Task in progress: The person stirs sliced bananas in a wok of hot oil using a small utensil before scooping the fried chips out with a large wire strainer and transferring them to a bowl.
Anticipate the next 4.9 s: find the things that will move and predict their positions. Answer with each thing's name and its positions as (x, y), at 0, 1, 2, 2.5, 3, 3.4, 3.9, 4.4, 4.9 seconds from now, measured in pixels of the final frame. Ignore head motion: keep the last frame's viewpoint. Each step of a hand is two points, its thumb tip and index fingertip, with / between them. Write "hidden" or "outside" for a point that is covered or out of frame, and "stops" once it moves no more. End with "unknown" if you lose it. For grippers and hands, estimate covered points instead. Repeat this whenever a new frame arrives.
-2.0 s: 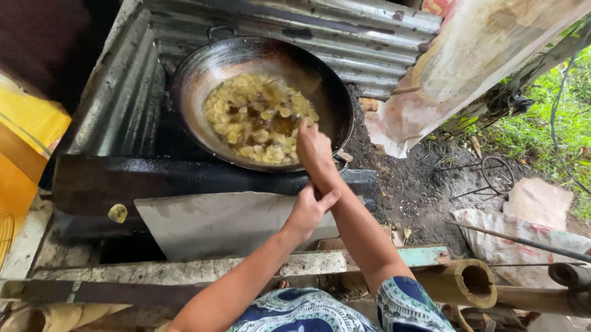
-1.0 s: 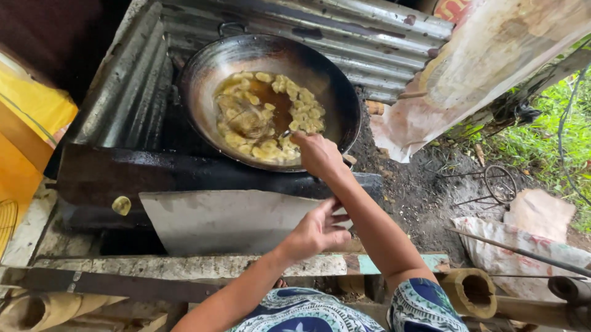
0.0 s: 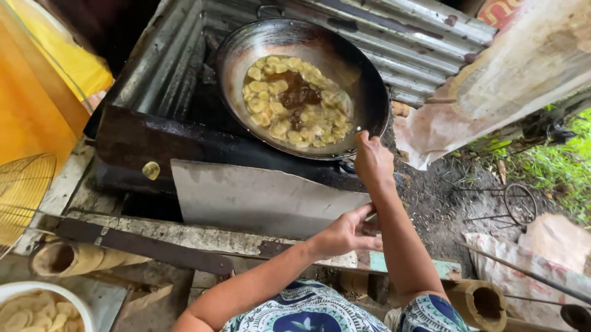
wire skimmer with orange handle: (344, 116) (316, 82) (342, 99) (335, 135) (327, 111) (342, 91) (339, 78) (298, 94) (352, 112)
left hand: (382, 245)/(387, 206) (360, 203)/(350, 160) (369, 223)/(375, 187) (377, 229)/(392, 196) (370, 229)/(385, 191) (367, 188)/(371, 159) (356, 154)/(354, 133) (354, 198)/(360, 166) (372, 213)/(382, 186)
right hand: (365, 150)/(363, 139) (333, 113)/(329, 103) (355, 133)/(358, 122) (370, 159)/(362, 153) (358, 154)/(352, 143) (356, 128)/(356, 117) (346, 105)/(342, 96) (326, 116)/(324, 113) (369, 145)/(370, 136)

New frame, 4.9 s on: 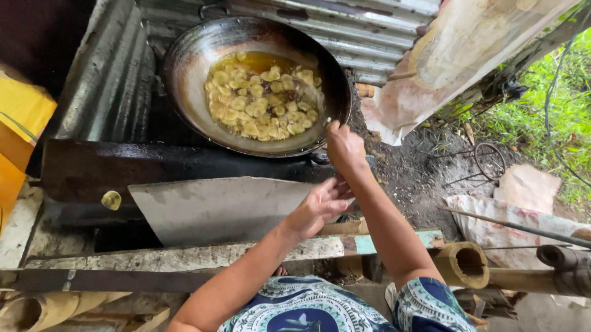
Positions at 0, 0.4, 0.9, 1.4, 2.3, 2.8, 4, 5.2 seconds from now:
wire skimmer with orange handle: (317, 106) (274, 135) (273, 109) (290, 85) (294, 101) (272, 120) (272, 106) (255, 92)
batch of banana slices: (263, 101) (254, 103) (264, 96) (252, 101) (253, 105) (246, 109) (252, 105) (255, 104)
left hand: (345, 205)/(353, 176) (340, 237)/(357, 198) (319, 190)/(328, 167) (323, 169)/(327, 143) (331, 196)/(335, 166) (321, 201)/(331, 180) (318, 190)/(328, 166) (304, 178)/(315, 146)
right hand: (337, 137)/(337, 128) (328, 159)/(309, 146) (304, 135)/(294, 122) (309, 114)/(302, 103) (312, 127)/(308, 116) (308, 140)/(294, 130) (300, 130)/(289, 120) (294, 110)/(278, 102)

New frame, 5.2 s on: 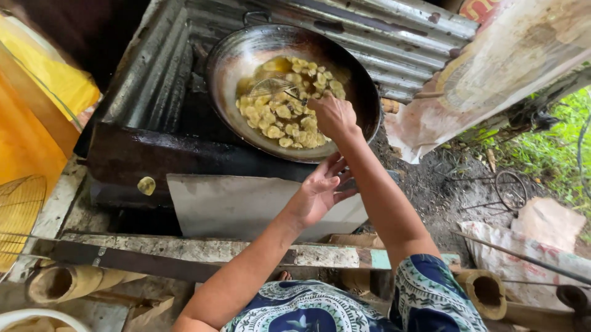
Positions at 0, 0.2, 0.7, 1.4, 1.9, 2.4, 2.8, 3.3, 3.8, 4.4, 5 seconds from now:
wire skimmer with orange handle: (289, 93) (313, 113) (336, 124) (337, 100) (333, 92) (297, 82) (304, 117) (336, 118) (320, 114) (337, 81) (312, 104)
left hand: (336, 180)/(347, 150) (360, 203)/(377, 170) (381, 228)/(399, 189) (362, 202)/(371, 171) (348, 184)/(354, 158) (327, 166)/(334, 141) (356, 199)/(366, 173) (373, 227)/(388, 201) (367, 215)/(377, 189) (360, 178)/(365, 155) (363, 212)/(367, 179)
right hand: (325, 114)/(310, 105) (349, 129)/(333, 123) (368, 144)/(355, 136) (350, 130)/(353, 124) (340, 118)/(338, 114) (306, 105)/(309, 100) (340, 133)/(323, 124) (361, 151)/(351, 142) (347, 139)/(339, 126) (344, 108)/(344, 102) (335, 130)/(327, 121)

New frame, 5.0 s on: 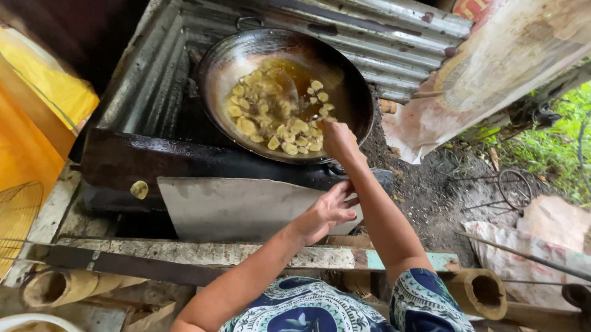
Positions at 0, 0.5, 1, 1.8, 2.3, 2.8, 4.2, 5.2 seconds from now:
wire skimmer with orange handle: (305, 105) (324, 114) (318, 133) (309, 98) (292, 91) (290, 108) (333, 93) (314, 121)
batch of banana slices: (277, 109) (284, 111) (282, 114) (276, 114) (282, 111) (279, 107) (285, 107) (287, 118)
left hand: (352, 213)/(357, 180) (366, 245)/(384, 210) (368, 246)/(386, 211) (351, 197)/(353, 166) (340, 186)/(342, 159) (360, 222)/(368, 182) (355, 178)/(357, 155) (363, 215)/(376, 190)
right hand: (327, 131)/(320, 123) (354, 151)/(350, 144) (369, 168)/(351, 153) (333, 121)/(322, 114) (316, 112)/(309, 106) (320, 125)/(321, 125) (341, 116)/(339, 112) (345, 142)/(337, 135)

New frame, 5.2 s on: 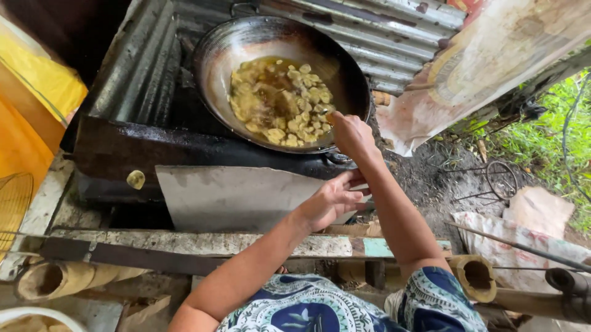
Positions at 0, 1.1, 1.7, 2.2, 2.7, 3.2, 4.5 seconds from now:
wire skimmer with orange handle: (308, 105) (305, 104) (324, 84) (310, 64) (277, 78) (316, 126) (326, 72)
batch of banana slices: (282, 102) (273, 97) (272, 91) (269, 94) (268, 96) (283, 98) (278, 86)
left hand: (360, 195)/(371, 171) (359, 204)/(378, 174) (342, 163)/(353, 148) (331, 138)/(335, 120) (337, 161)/(344, 132) (377, 207)/(395, 164) (348, 156)/(351, 134)
right hand: (340, 125)/(332, 118) (335, 125)/(330, 122) (333, 112)/(331, 104) (316, 93)/(314, 85) (320, 94)/(303, 90) (363, 126)/(343, 126) (337, 96)/(333, 88)

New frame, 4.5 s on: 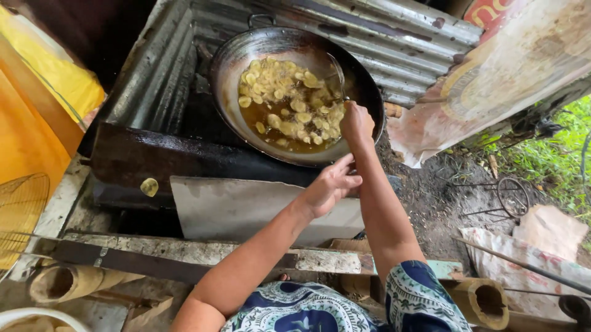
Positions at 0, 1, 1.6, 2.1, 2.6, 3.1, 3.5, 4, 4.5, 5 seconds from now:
wire skimmer with orange handle: (340, 89) (349, 106) (289, 120) (319, 98) (317, 106) (319, 111) (328, 108) (343, 78) (345, 87) (361, 106)
batch of banana slices: (291, 101) (285, 112) (267, 108) (291, 85) (290, 94) (288, 109) (292, 103) (287, 98) (295, 102) (284, 105)
left hand: (358, 177)/(362, 154) (371, 212)/(381, 181) (346, 202)/(350, 177) (357, 223)/(364, 200) (353, 205)/(359, 188) (358, 213)/(363, 188) (359, 208)/(368, 182) (357, 185)/(359, 158) (365, 201)/(371, 171) (374, 219)/(388, 193)
right hand: (349, 113)/(346, 104) (359, 130)/(358, 128) (312, 128)/(306, 132) (344, 137)/(340, 141) (338, 135)/(335, 139) (342, 148)/(339, 131) (343, 130)/(340, 124) (347, 108)/(347, 102) (359, 114)/(355, 106) (370, 132)/(368, 132)

